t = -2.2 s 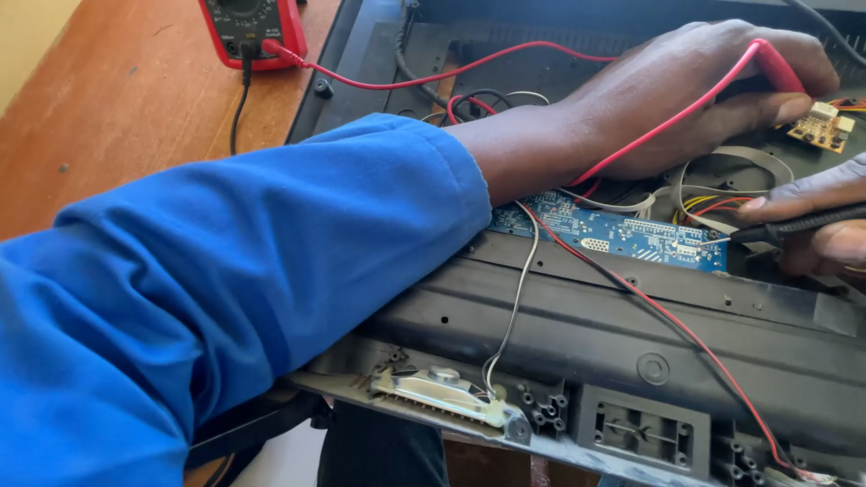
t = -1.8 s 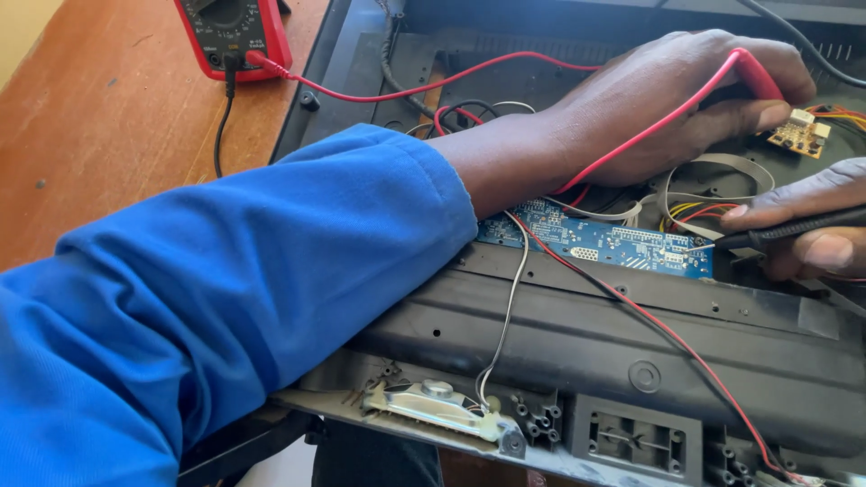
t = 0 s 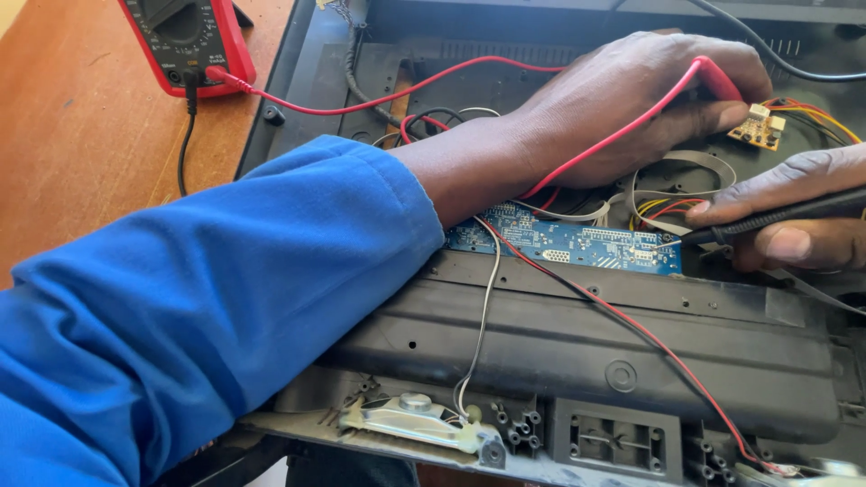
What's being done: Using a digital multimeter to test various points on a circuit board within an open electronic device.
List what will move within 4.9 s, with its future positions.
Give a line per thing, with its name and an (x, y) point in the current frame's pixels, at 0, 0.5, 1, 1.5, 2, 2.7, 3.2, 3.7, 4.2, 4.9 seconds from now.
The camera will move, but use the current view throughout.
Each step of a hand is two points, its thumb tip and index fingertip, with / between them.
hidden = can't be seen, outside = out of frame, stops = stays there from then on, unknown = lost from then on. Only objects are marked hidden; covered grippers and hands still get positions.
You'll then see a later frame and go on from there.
black multimeter probe: (771, 219) (767, 222) (763, 225) (775, 223) (778, 219) (784, 217) (785, 218) (794, 216) (809, 213) (758, 217)
left hand: (755, 116)/(745, 120) (753, 112)/(748, 117) (753, 117)/(742, 122) (749, 121)/(755, 118) (752, 119)/(753, 120) (754, 116)/(753, 120) (757, 115)/(756, 121) (756, 116)/(756, 119) (761, 111)/(764, 114) (743, 123)/(748, 126)

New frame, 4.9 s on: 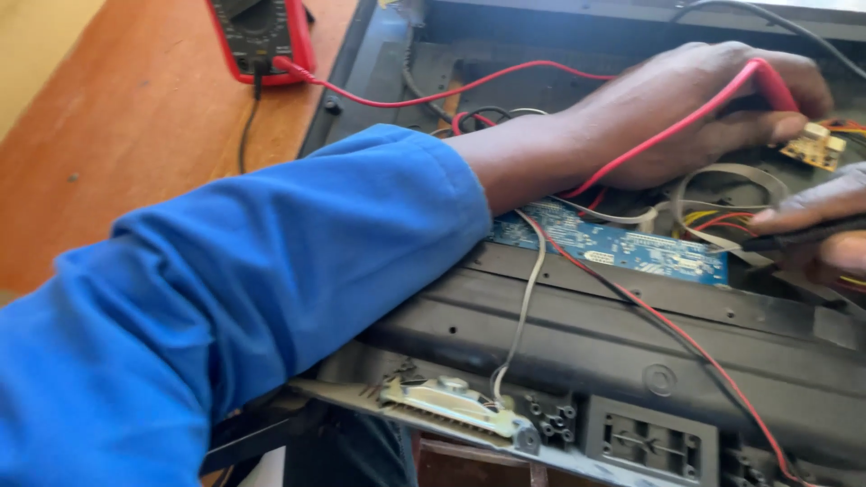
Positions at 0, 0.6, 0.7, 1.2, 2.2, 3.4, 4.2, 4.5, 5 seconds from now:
black multimeter probe: (805, 237) (812, 235) (813, 235) (814, 236) (820, 239) (825, 251) (828, 244) stops
left hand: (804, 133)/(808, 138) (806, 131)/(809, 136) (809, 131)/(811, 136) (810, 131)/(816, 135) (816, 128)/(819, 132) (817, 124)/(802, 130) stops
right hand: (826, 251)/(753, 221) (824, 247)/(755, 222) (826, 248)/(755, 222) (826, 251)/(756, 222) (832, 249)/(759, 227) (826, 271)/(766, 241) (836, 250)/(759, 235) (840, 250)/(761, 235) (832, 250)/(758, 239)

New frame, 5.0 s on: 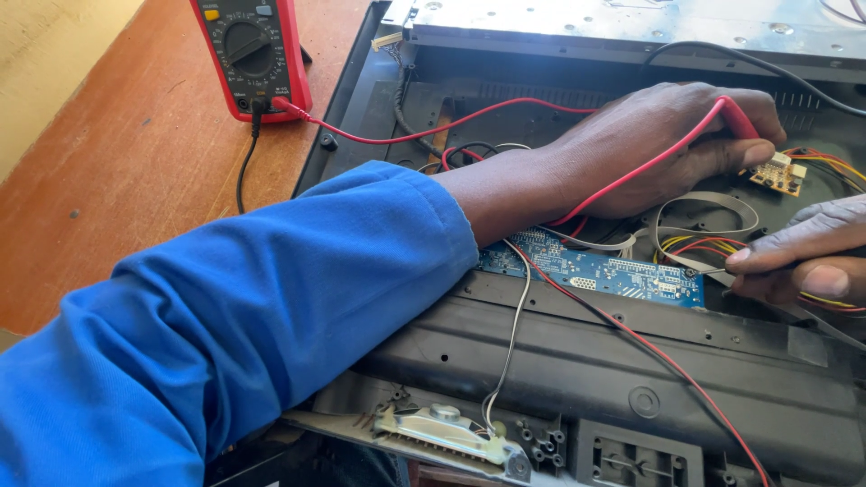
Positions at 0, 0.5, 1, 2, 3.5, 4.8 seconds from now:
black multimeter probe: (801, 264) (802, 264) (835, 261) outside (855, 262) (848, 274)
left hand: (772, 154)/(760, 163) (771, 155)/(760, 165) (775, 152)/(768, 159) (782, 149)/(780, 152) stops
right hand: (805, 270)/(737, 259) (809, 270)/(735, 257) (805, 282)/(732, 266) (812, 299)/(716, 275) (797, 289)/(720, 247) (793, 299)/(709, 250)

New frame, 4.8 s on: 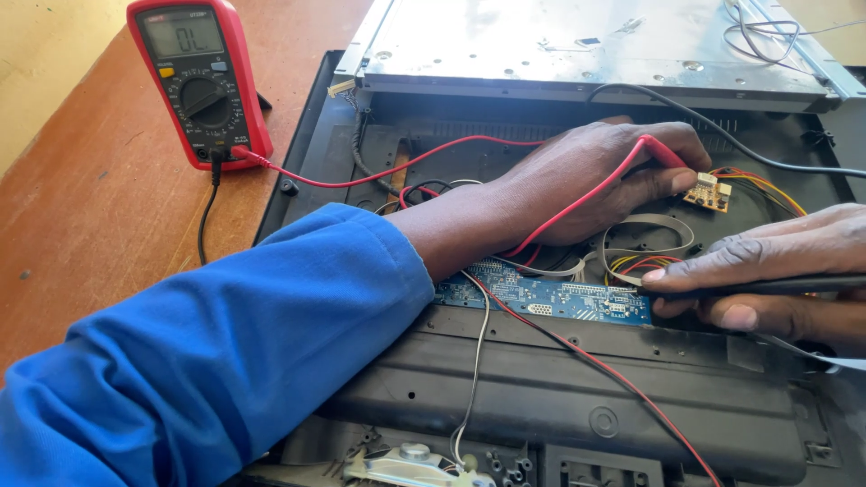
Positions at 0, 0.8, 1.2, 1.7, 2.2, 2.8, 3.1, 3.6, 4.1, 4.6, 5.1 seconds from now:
black multimeter probe: (765, 287) (764, 281) (776, 283) (827, 271) (830, 279) (825, 253) (821, 259) (809, 266) (779, 270) (771, 276) (772, 275)
right hand: (723, 313)/(647, 271) (720, 310)/(644, 268) (737, 312)/(660, 292) (798, 296)/(777, 302) (830, 279)/(782, 304) (855, 239)/(774, 256) (828, 276)/(802, 275) (759, 291)/(732, 305) (723, 290)/(671, 271) stops

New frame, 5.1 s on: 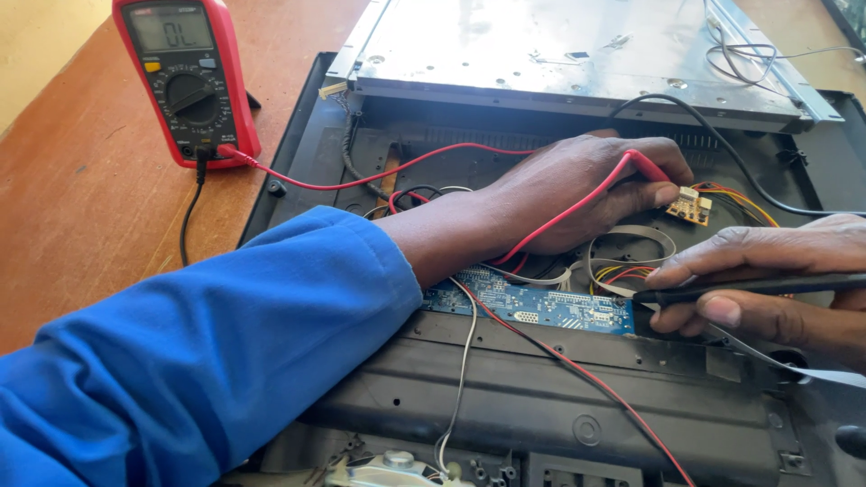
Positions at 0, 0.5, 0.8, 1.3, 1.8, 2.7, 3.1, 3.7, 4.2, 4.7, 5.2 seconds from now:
black multimeter probe: (751, 287) (716, 284) (718, 285) (717, 284) (719, 284) (646, 224) (618, 237) (633, 264) stops
red multimeter probe: (649, 168) (650, 163) (649, 165) (650, 164) (651, 164) (651, 156) (643, 154) stops
left hand: (677, 192)/(678, 193) (670, 198)/(670, 197) (672, 197)/(673, 197) (673, 195)/(672, 195) (673, 197)/(675, 197) (676, 179)/(684, 185) (664, 175)/(670, 183) stops
right hand: (704, 307)/(650, 277) (718, 293)/(671, 266) (714, 295)/(669, 268) (717, 296)/(668, 266) (714, 297)/(664, 270) (575, 239)/(535, 274) (582, 221)/(518, 254) (555, 275)/(527, 277) (551, 275)/(523, 280) (548, 273)/(521, 281) (552, 261)/(523, 279)

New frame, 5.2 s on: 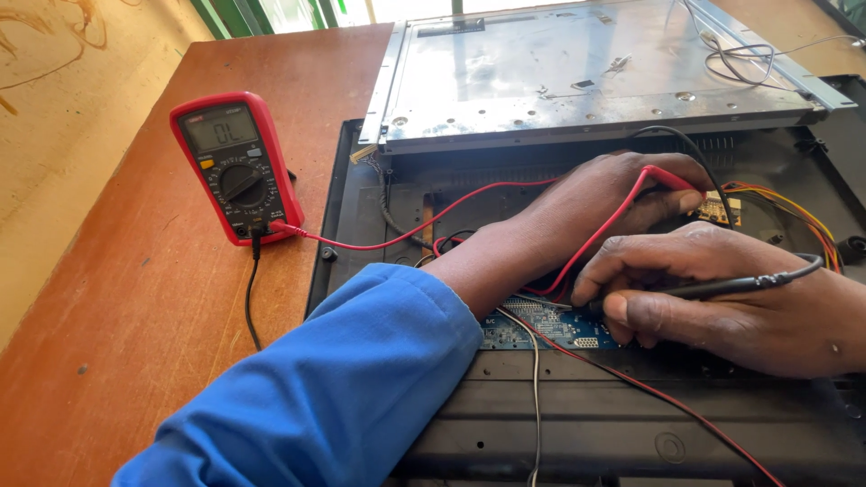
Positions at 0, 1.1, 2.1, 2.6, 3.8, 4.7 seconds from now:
black multimeter probe: (687, 292) (686, 300) (685, 297) (688, 300) (687, 330) (682, 326)
right hand: (612, 300)/(581, 316) (603, 325)/(589, 324) (601, 315)/(590, 329) (601, 316)/(594, 327) (594, 329)/(584, 327) (589, 331)/(579, 331)

